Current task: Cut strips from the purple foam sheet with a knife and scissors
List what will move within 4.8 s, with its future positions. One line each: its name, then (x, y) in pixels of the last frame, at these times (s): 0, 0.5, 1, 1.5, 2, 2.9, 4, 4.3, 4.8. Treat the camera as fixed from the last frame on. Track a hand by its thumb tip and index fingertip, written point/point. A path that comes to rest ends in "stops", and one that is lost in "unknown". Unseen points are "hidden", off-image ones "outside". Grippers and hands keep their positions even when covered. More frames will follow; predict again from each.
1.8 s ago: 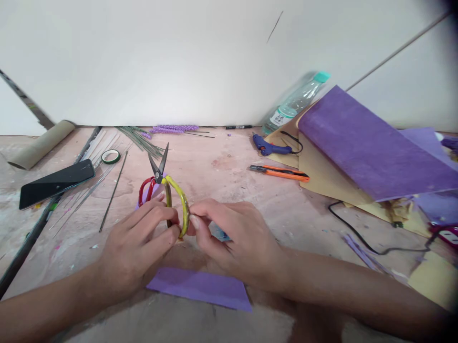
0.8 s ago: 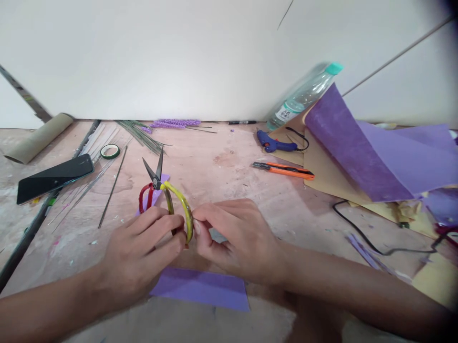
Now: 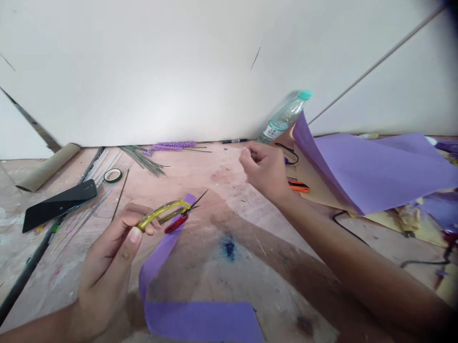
red and yellow handled scissors: (179, 209) (179, 205) (176, 206) (172, 202) (165, 197) (209, 180) (177, 212) (207, 215) (230, 183)
purple foam strip: (157, 314) (157, 314) (157, 314) (157, 314) (157, 314) (152, 291) (176, 243) (190, 225) (213, 199)
left hand: (140, 223)/(154, 230) (143, 224)/(156, 229) (142, 236)/(150, 244) (155, 229)/(154, 242) (141, 206)/(148, 228) (172, 221)/(172, 223) (141, 187)/(142, 180) (136, 183)/(132, 189) (145, 228)/(161, 233)
right hand: (243, 151)/(249, 164) (204, 200)/(213, 210) (185, 207)/(192, 221) (275, 130)/(269, 122) (177, 223)/(180, 235) (199, 197)/(195, 194) (166, 231)/(178, 219) (208, 234)/(213, 225) (236, 189)/(236, 186)

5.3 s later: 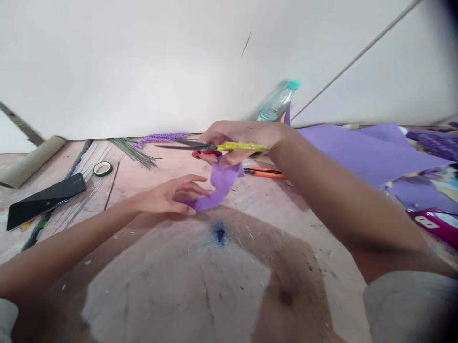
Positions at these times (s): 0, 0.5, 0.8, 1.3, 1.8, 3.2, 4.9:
red and yellow handled scissors: (213, 149) (211, 150) (212, 125) (189, 144) (207, 175) (189, 166) (193, 116)
purple foam strip: (222, 185) (223, 191) (217, 193) (170, 206) (170, 202) (177, 217) (181, 200)
left hand: (197, 212)/(211, 185) (196, 216)/(202, 192) (214, 204)/(203, 206) (173, 213)/(164, 221) (170, 208)/(161, 214) (176, 200)/(178, 200) (178, 166)/(174, 177)
right hand: (213, 175)/(217, 160) (213, 178)/(209, 167) (211, 152)/(215, 145) (186, 156)/(190, 148) (193, 183)/(208, 177) (167, 181)/(182, 179) (178, 126)/(193, 128)

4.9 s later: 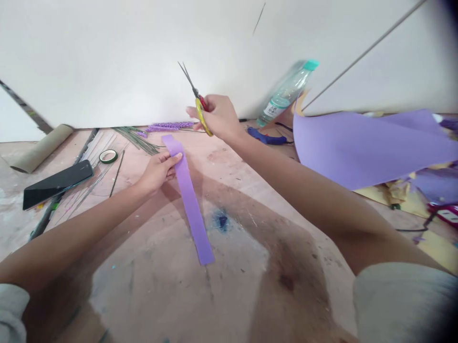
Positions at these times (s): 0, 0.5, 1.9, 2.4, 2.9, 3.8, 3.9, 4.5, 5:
red and yellow handled scissors: (198, 100) (201, 175) (192, 221) (191, 223) (191, 225) (192, 230) stops
purple foam strip: (185, 186) (187, 184) (163, 172) (165, 174) (164, 178) (163, 182) (163, 183) (165, 186) (164, 189)
left hand: (183, 153)/(179, 163) (169, 141)/(178, 158) (176, 190)/(170, 197) (178, 194)/(175, 205) (178, 197)/(177, 207) (180, 200)/(173, 214) (180, 200)/(172, 215) (185, 207)/(173, 223) (181, 213)/(169, 231)
right hand: (183, 111)/(198, 113) (186, 195)/(200, 186) (181, 223)/(190, 239) unknown

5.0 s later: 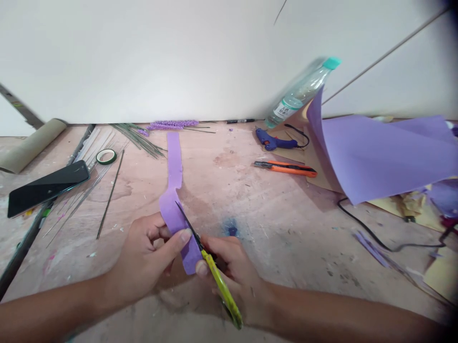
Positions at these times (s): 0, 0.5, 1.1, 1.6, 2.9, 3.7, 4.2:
left hand: (191, 230)/(177, 250) (181, 219)/(174, 246) (181, 224)/(169, 251) (178, 224)/(171, 252) (182, 226)/(173, 256) (179, 217)/(173, 242) (179, 220)/(170, 246)

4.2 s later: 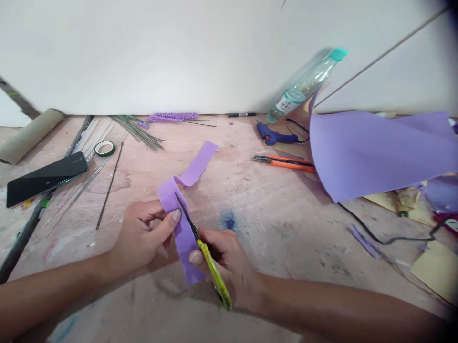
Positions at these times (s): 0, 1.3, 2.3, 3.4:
purple foam strip: (170, 196) (170, 206) stops
left hand: (178, 211)/(169, 236) (181, 219)/(171, 246) (183, 221)/(168, 251) (188, 227)/(166, 252)
right hand: (183, 253)/(202, 263) (183, 264)/(207, 268) stops

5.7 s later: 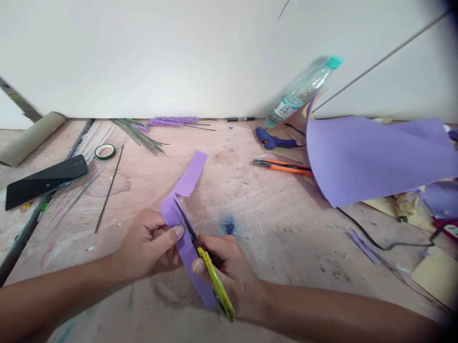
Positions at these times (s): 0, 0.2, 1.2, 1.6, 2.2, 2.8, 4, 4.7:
red and yellow handled scissors: hidden (201, 252) (202, 253) (201, 253) (200, 253) (208, 246) (215, 238) (216, 235)
purple foam strip: (172, 213) (173, 216) (174, 214) (173, 217) (173, 220) (190, 230) (195, 223) (198, 221)
black smartphone: (47, 181) (47, 181) (47, 181) (47, 181) (47, 181) (47, 181) (139, 177) (143, 184)
left hand: (183, 228)/(178, 255) (187, 231)/(181, 257) (182, 219)/(175, 242) (185, 224)/(177, 251) (186, 227)/(177, 255) (178, 221)/(172, 244) (140, 194)/(126, 166) (141, 199)/(131, 176)

